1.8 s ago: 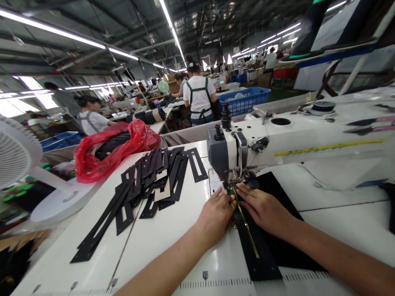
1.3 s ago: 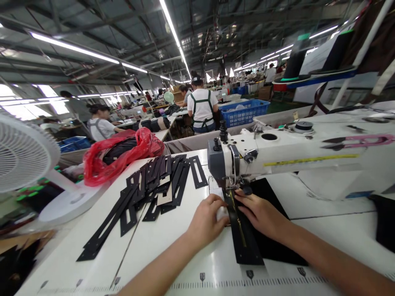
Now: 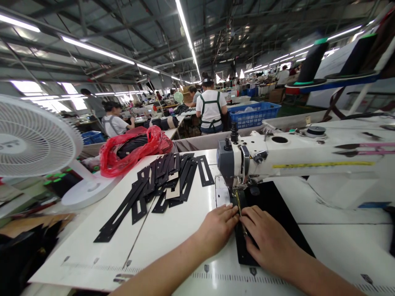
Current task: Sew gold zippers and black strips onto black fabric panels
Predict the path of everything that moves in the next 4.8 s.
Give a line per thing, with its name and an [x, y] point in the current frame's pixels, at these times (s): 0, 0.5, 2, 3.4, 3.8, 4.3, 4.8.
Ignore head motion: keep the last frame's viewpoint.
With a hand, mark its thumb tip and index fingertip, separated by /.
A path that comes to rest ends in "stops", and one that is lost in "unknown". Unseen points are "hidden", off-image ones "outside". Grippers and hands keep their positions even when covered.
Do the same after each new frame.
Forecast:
black fabric panel with gold zipper and sewn strip: [267, 224] [266, 221] [261, 205] [257, 194] [260, 198] [261, 199] [261, 194]
left hand: [235, 224]/[242, 216] [235, 229]/[242, 217] [234, 205]/[238, 204] [229, 213]/[235, 206] [237, 213]/[238, 214] [237, 209]/[237, 212] [236, 206]/[236, 205]
right hand: [249, 231]/[240, 225] [250, 230]/[242, 226] [244, 206]/[236, 197] [251, 206]/[243, 207] [249, 215]/[239, 210] [252, 213]/[240, 206] [247, 205]/[238, 200]

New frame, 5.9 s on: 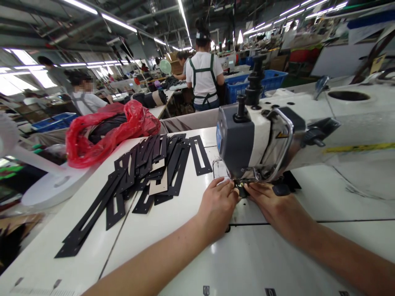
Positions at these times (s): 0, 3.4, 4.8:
black fabric panel with gold zipper and sewn strip: [268, 187] [294, 229] [291, 228]
left hand: [241, 195]/[239, 196] [243, 207]/[248, 205] [239, 197]/[242, 195]

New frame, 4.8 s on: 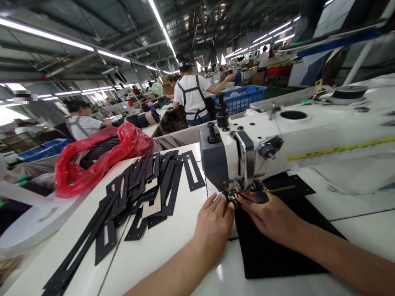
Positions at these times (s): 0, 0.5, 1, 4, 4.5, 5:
black fabric panel with gold zipper and sewn strip: [281, 234] [277, 228] [276, 224] hidden hidden hidden

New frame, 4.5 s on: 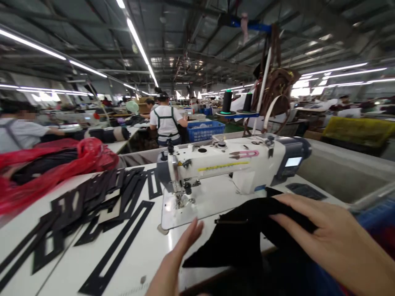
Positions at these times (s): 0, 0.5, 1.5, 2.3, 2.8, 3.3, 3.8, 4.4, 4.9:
black fabric panel with gold zipper: [247, 237] [185, 261] [191, 270] [197, 285] [218, 225] [214, 248] [216, 237] [211, 242] [215, 239]

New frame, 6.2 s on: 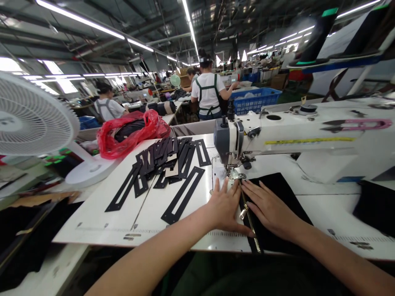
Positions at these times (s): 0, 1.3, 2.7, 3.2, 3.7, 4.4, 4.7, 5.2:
black fabric panel with gold zipper: [275, 214] [271, 215] [267, 211] [266, 212] [267, 214] [264, 199] [263, 190] [257, 188]
black slotted strip: [183, 195] [212, 217] [241, 211] [241, 209] [244, 210] [239, 202] [238, 194] [235, 191]
left hand: [257, 238]/[244, 184] [207, 253]/[211, 212] [228, 193]/[236, 186] [227, 195]/[235, 189] [227, 196]/[237, 191] [230, 190]/[236, 186] [229, 183]/[234, 179] [230, 183]/[234, 179]
right hand: [250, 202]/[242, 186] [250, 198]/[241, 184] [248, 206]/[234, 187] [244, 211]/[233, 189] [246, 202]/[238, 187] [246, 197]/[235, 182] [245, 188]/[233, 173] [244, 188]/[235, 171]

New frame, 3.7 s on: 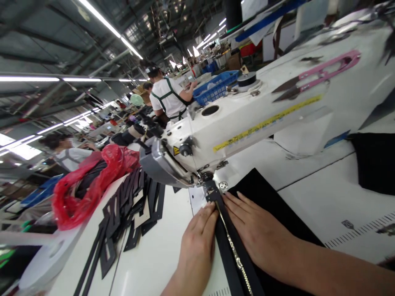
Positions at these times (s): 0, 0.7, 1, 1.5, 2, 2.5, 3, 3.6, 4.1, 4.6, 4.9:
black fabric panel with gold zipper: [262, 230] [251, 213] [245, 201] [237, 201] [240, 206] [246, 200] [244, 199] [235, 189] [239, 193] [237, 194] [241, 195]
black slotted strip: [231, 243] [221, 233] [217, 222] [211, 221] [215, 228] [221, 225] [218, 218] [214, 205] [213, 205] [214, 206] [218, 205]
left hand: [209, 225]/[219, 212] [210, 214]/[216, 204] [207, 206]/[212, 196] [207, 206]/[211, 195] [206, 204]/[212, 197] [206, 202]/[212, 196] [209, 213]/[215, 206] [206, 202]/[211, 196] [209, 211]/[211, 199] [211, 212]/[213, 200] [211, 209]/[214, 201]
right hand: [232, 225]/[219, 206] [231, 216]/[212, 201] [226, 203]/[206, 191] [225, 205]/[205, 190] [225, 205]/[206, 189] [225, 200]/[209, 189] [231, 209]/[214, 197] [221, 200]/[209, 190] [218, 199]/[217, 198] [217, 184]/[216, 187] [219, 182]/[224, 188]

